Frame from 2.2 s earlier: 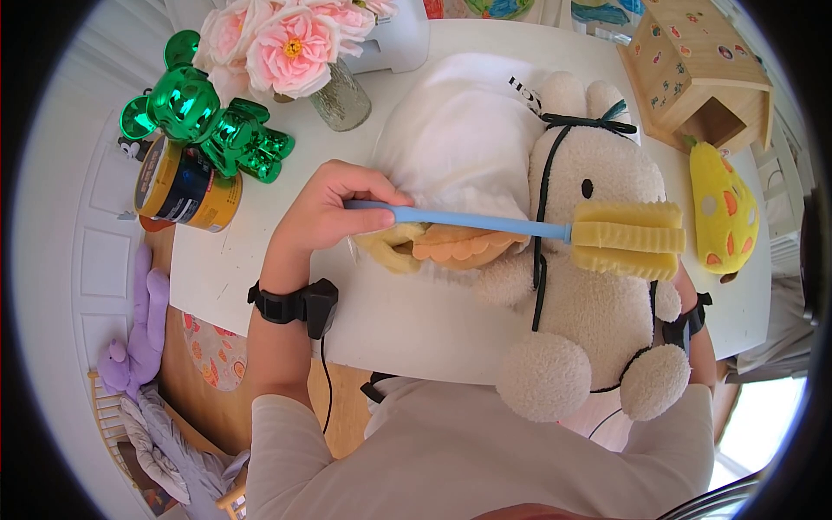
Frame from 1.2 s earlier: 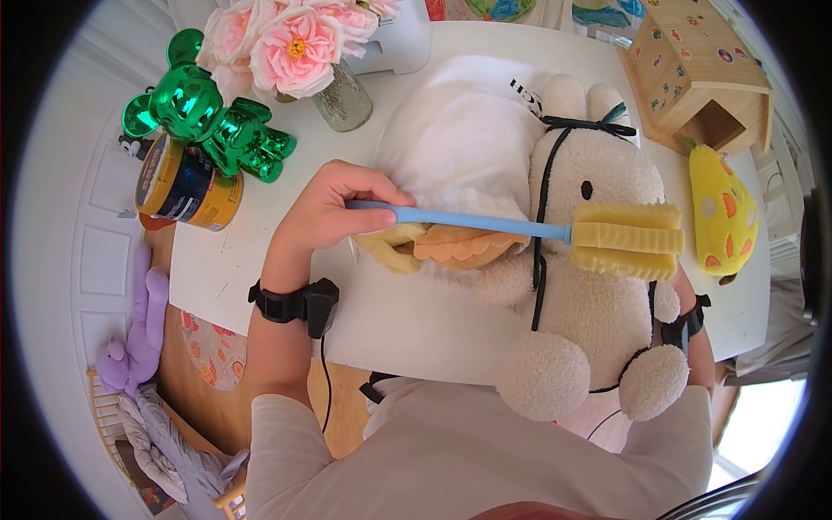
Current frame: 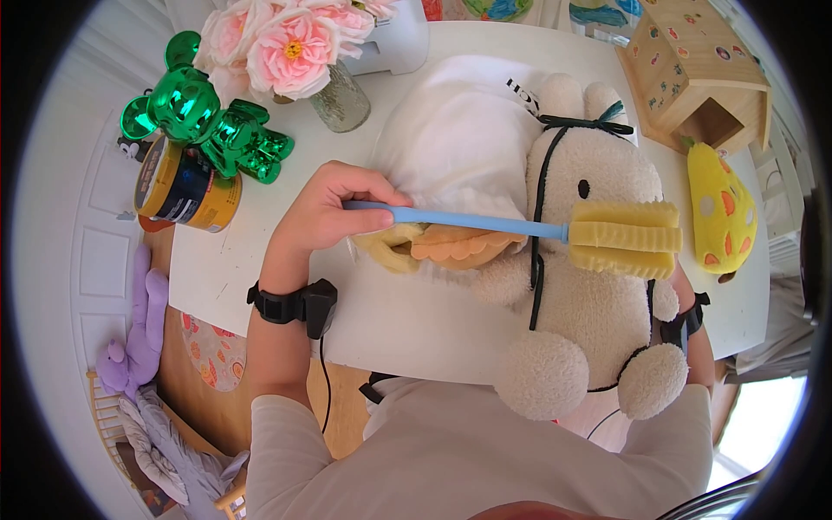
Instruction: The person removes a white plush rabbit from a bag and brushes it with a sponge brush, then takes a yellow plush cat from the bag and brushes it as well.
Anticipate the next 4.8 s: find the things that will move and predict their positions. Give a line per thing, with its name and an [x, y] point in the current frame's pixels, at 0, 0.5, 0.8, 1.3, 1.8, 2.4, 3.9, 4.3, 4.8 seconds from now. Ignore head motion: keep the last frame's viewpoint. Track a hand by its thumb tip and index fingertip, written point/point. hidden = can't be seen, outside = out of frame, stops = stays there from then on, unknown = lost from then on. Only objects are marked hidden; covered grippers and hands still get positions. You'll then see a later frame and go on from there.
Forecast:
yellow sponge brush with blue handle: [534, 229] [540, 214] [528, 143] [533, 247] [536, 205] [536, 225] [492, 112] [504, 161] [512, 203]
left hand: [389, 221]/[400, 207] [389, 217]/[400, 206] [391, 195]/[402, 187] [391, 222]/[399, 211] [389, 216]/[398, 208] [389, 223]/[399, 215] [349, 183]/[351, 169] [353, 192]/[355, 175] [361, 214]/[360, 194]

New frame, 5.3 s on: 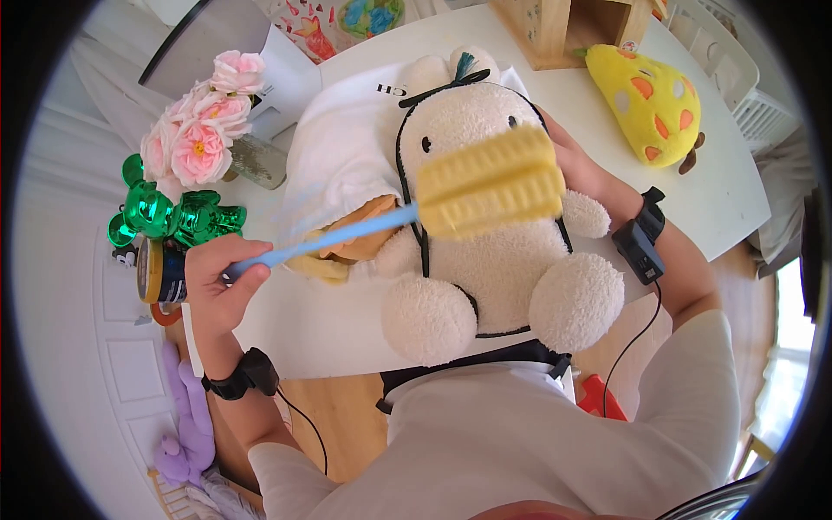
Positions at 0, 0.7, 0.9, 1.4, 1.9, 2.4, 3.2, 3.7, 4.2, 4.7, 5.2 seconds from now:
yellow sponge brush with blue handle: [394, 218] [313, 118] [409, 249] [390, 217] [398, 195] [383, 115] [367, 147] [371, 179] [382, 145] [377, 206] [394, 288]
white plush rabbit: [491, 244] [490, 210] [484, 187] [492, 235] [488, 221] [485, 214] [485, 213] [485, 213] [486, 211] [483, 219] [483, 209]
left hand: [266, 261]/[264, 245] [245, 234]/[239, 219] [265, 257]/[264, 242] [267, 260]/[264, 243] [273, 245]/[268, 228] [254, 204]/[249, 185] [253, 228]/[250, 214] [256, 247]/[255, 234] [270, 238]/[266, 222] [262, 280]/[259, 259] [268, 316]/[267, 293]
right hand: [521, 140]/[501, 108] [522, 144]/[503, 109] [522, 143]/[503, 108] [521, 143]/[503, 108] [519, 140]/[504, 107] [521, 193]/[500, 99] stops

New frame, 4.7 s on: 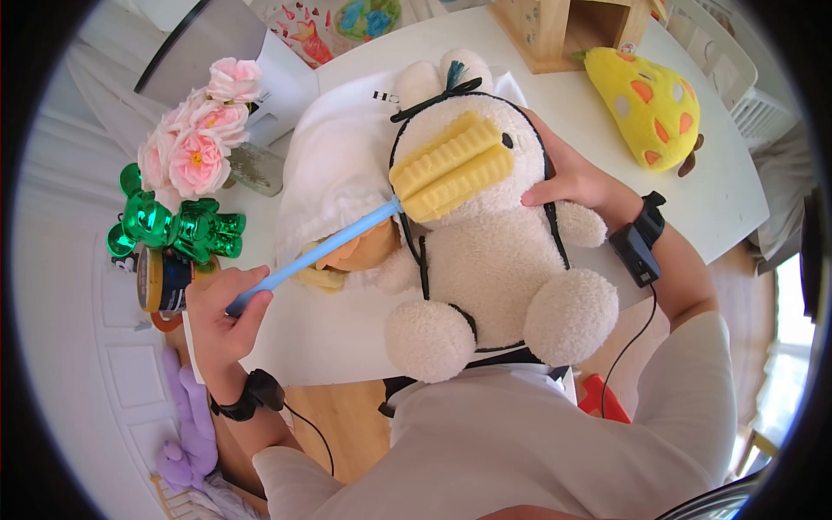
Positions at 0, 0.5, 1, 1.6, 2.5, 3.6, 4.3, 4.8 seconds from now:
yellow sponge brush with blue handle: [378, 216] [397, 297] [431, 205] [368, 338] [316, 151] [409, 250] [382, 137] [386, 135]
white plush rabbit: [485, 227] [484, 217] [484, 230] [484, 221] [481, 219] [486, 274] [481, 218] [490, 194]
left hand: [265, 292]/[262, 272] [272, 327]/[270, 306] [278, 259]/[274, 240] [255, 342]/[251, 323] [234, 275]/[227, 260] [280, 299]/[295, 272] [314, 244]/[323, 220] [454, 279]/[477, 235]

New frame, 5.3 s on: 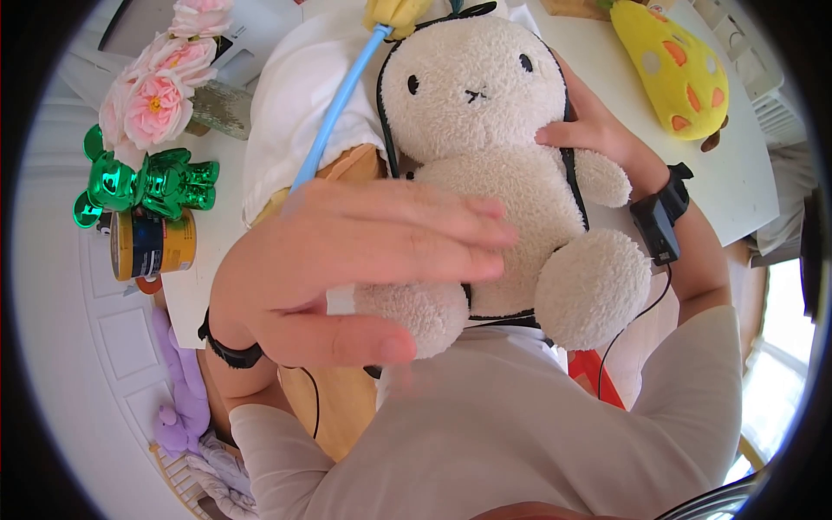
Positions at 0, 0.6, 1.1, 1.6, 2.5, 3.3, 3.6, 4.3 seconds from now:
white plush rabbit: [491, 161] [500, 161] [490, 163] [507, 148] [500, 199] [491, 165] stops
left hand: [410, 357]/[486, 238] [422, 219]/[457, 165] [353, 116]/[357, 66] [497, 198]/[528, 159] [507, 162]/[546, 131] [452, 114]/[493, 61] [494, 53]/[488, 24] [476, 18]/[468, 23]

